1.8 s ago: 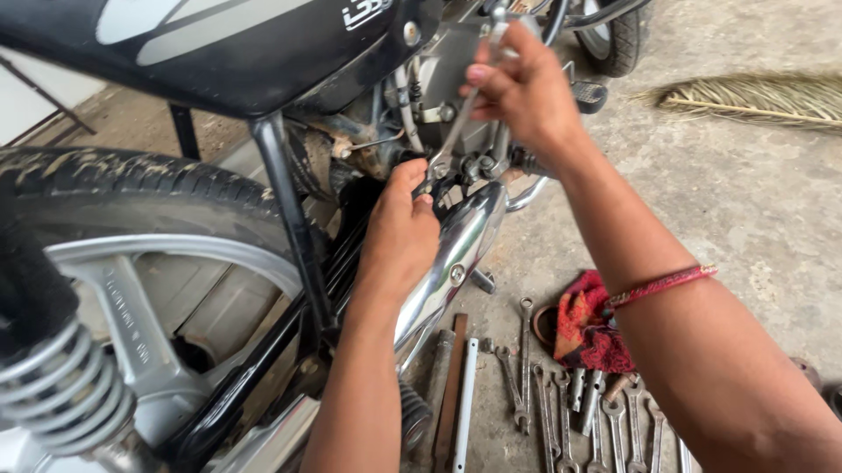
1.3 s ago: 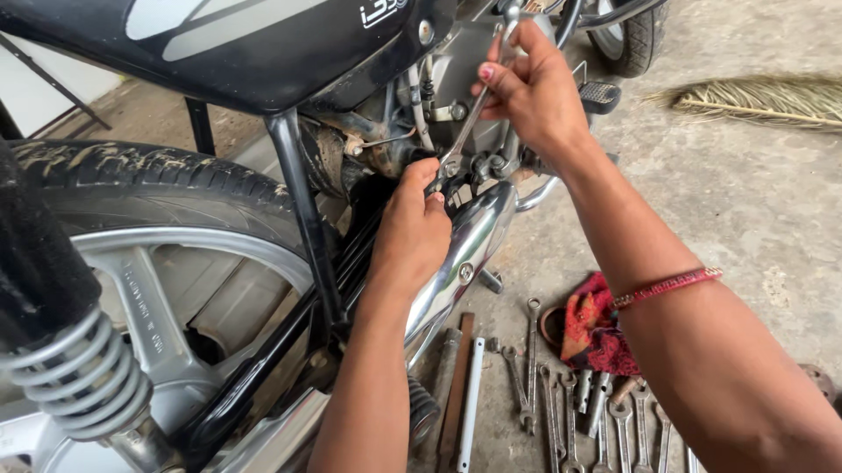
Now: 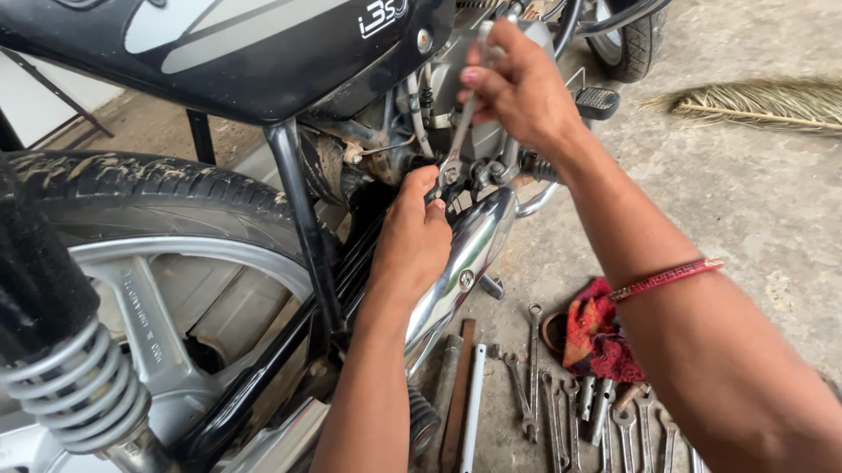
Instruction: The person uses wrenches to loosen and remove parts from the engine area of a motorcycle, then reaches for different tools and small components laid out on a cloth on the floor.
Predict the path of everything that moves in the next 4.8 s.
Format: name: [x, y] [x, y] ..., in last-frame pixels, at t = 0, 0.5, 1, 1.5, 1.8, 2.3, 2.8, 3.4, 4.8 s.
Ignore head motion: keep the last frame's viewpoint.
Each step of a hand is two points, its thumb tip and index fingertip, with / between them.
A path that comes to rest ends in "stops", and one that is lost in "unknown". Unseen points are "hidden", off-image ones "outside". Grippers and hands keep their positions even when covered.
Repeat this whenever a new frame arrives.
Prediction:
large silver open-end wrench: [467, 112] [466, 109] [471, 118] [469, 113] [474, 112] [460, 116] [457, 115] [449, 99] [444, 111]
right hand: [464, 68]/[473, 58] [458, 77]/[461, 65] [480, 83]/[476, 74] [478, 73]/[476, 58] [483, 75]/[482, 68] [462, 76]/[464, 64] [457, 70]/[454, 61] [457, 49]/[440, 35] [453, 67]/[443, 61]

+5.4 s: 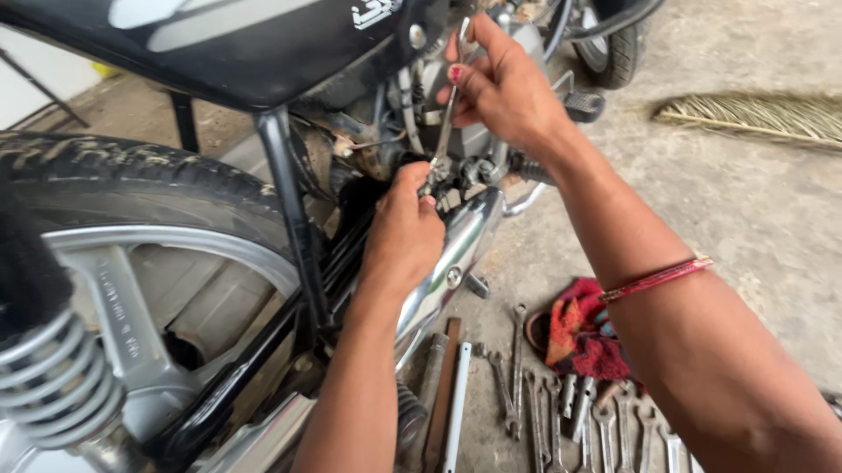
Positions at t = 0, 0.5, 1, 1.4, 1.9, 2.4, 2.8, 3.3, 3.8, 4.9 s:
large silver open-end wrench: [450, 105] [464, 111] [492, 170] [458, 241] [544, 355] [590, 415] [602, 433] stops
long dark ring spanner: [534, 423] [534, 423] [534, 423] [534, 423] [534, 423] [534, 423] [523, 369] [510, 307] [498, 249] [419, 245]
left hand: [425, 200]/[420, 170] [433, 197]/[429, 167] [428, 202]/[424, 171] [433, 203]/[435, 174] [507, 225]/[484, 204] [532, 401]/[531, 394] [520, 395]/[521, 403] [525, 330]/[506, 327] [512, 265]/[499, 256] [407, 282]/[396, 297]
right hand: [450, 64]/[449, 53] [470, 76]/[469, 64] [513, 116]/[506, 115] [481, 190]/[477, 183] [500, 233]/[494, 233] [572, 373]/[556, 361] [548, 391]/[556, 391] [538, 370]/[532, 363] [535, 279]/[525, 285] [415, 260]/[383, 276]

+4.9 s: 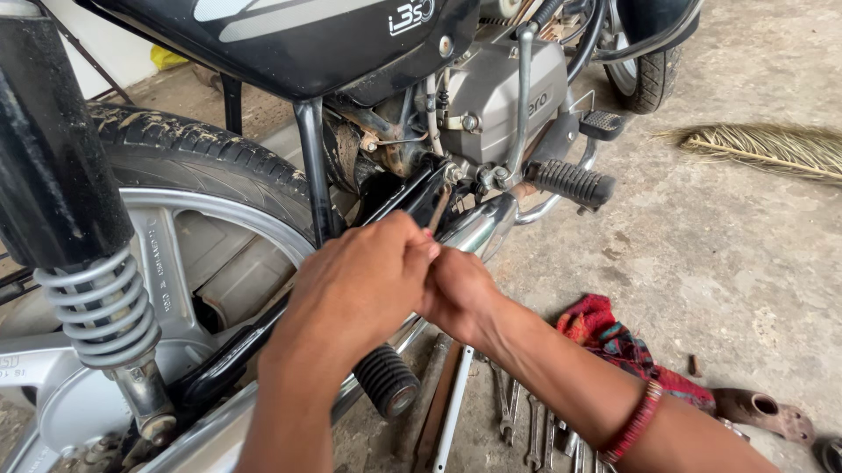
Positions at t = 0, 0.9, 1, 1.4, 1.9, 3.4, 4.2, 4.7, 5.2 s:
long dark ring spanner: [438, 214] [412, 213] [410, 217] [409, 212] [417, 191] hidden outside outside outside
left hand: [425, 253]/[413, 268] [378, 245]/[360, 234] [373, 242]/[358, 232] [378, 239]/[362, 226] [405, 197]/[396, 193] [513, 287]/[506, 278] [506, 185]/[482, 153] [542, 141]/[493, 61] [538, 157]/[495, 65]
right hand: [434, 243]/[402, 255] [463, 200]/[448, 203] [467, 198]/[459, 185] [457, 204]/[449, 186] [463, 208]/[451, 185] [492, 230]/[477, 220] outside outside outside

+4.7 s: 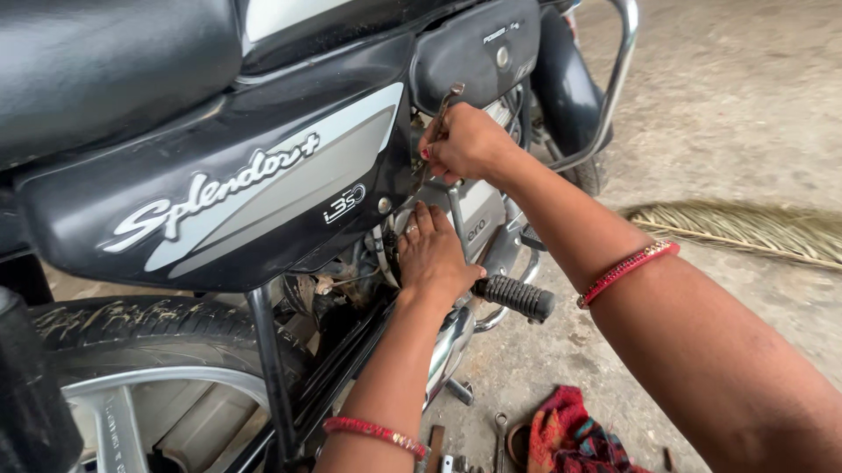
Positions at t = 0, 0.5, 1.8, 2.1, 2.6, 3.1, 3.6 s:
long dark ring spanner: [437, 131] [422, 139] [445, 140] [451, 148] [442, 236] [429, 355] [392, 348]
left hand: [482, 274]/[428, 205] [481, 288]/[431, 206] [469, 294]/[436, 205] [476, 292]/[442, 213] [484, 450]/[443, 370] [434, 382]/[397, 335] [383, 338]/[393, 323]
right hand: [432, 151]/[427, 154] [423, 150]/[418, 152] [441, 153]/[437, 155] [449, 151]/[446, 153] [434, 247]/[436, 280] [466, 379]/[429, 364] [457, 373]/[456, 370]

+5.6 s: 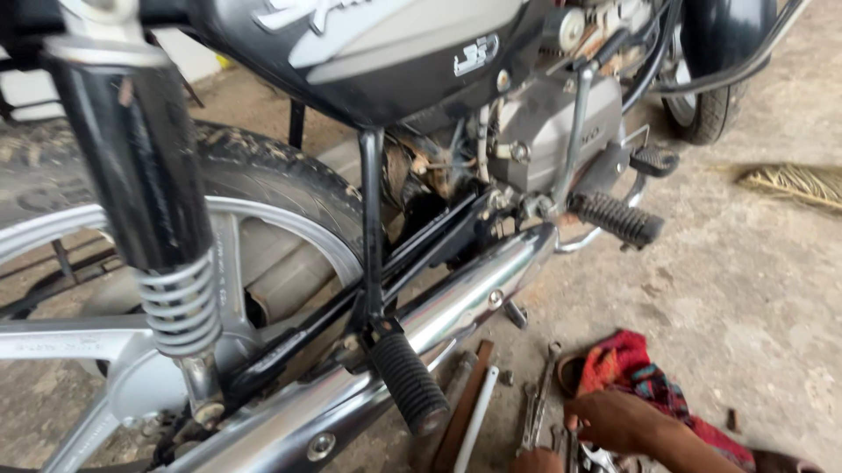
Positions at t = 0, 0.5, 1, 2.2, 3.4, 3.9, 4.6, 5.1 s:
small steel open-end wrench: hidden hidden [561, 320] [587, 152] [438, 276] hidden hidden hidden
right hand: [582, 441]/[574, 428] [587, 414]/[577, 400] [594, 331]/[574, 329] [577, 187]/[569, 184] [464, 244]/[457, 236] [370, 292]/[373, 290] [340, 305]/[370, 307] [358, 303]/[378, 317]

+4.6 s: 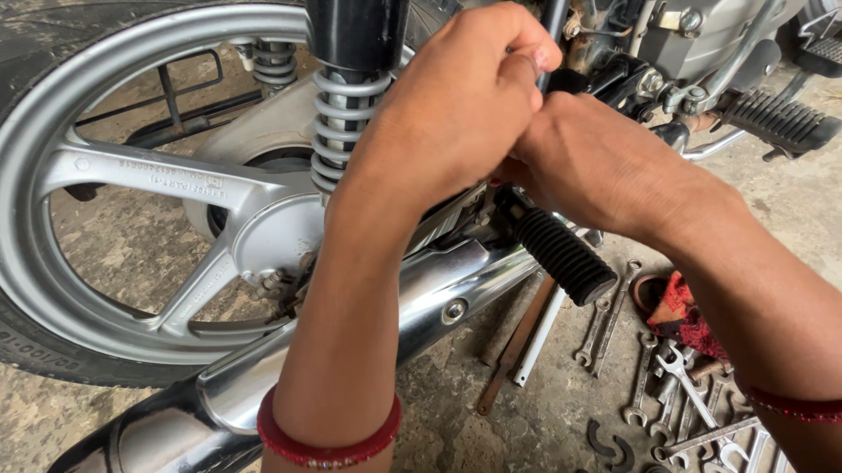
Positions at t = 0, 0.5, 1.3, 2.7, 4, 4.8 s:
small steel open-end wrench: hidden hidden hidden [810, 122] [657, 424] [675, 404]
left hand: [527, 54]/[536, 67] [541, 68]/[544, 77] [598, 30]/[592, 25] [834, 117]/[799, 83] [641, 419]/[630, 390] [667, 411]/[653, 404]
right hand: [497, 161]/[524, 171] [507, 167]/[523, 186] [562, 109]/[559, 112] [820, 160]/[823, 146] [677, 433]/[668, 423] [711, 426]/[713, 395]

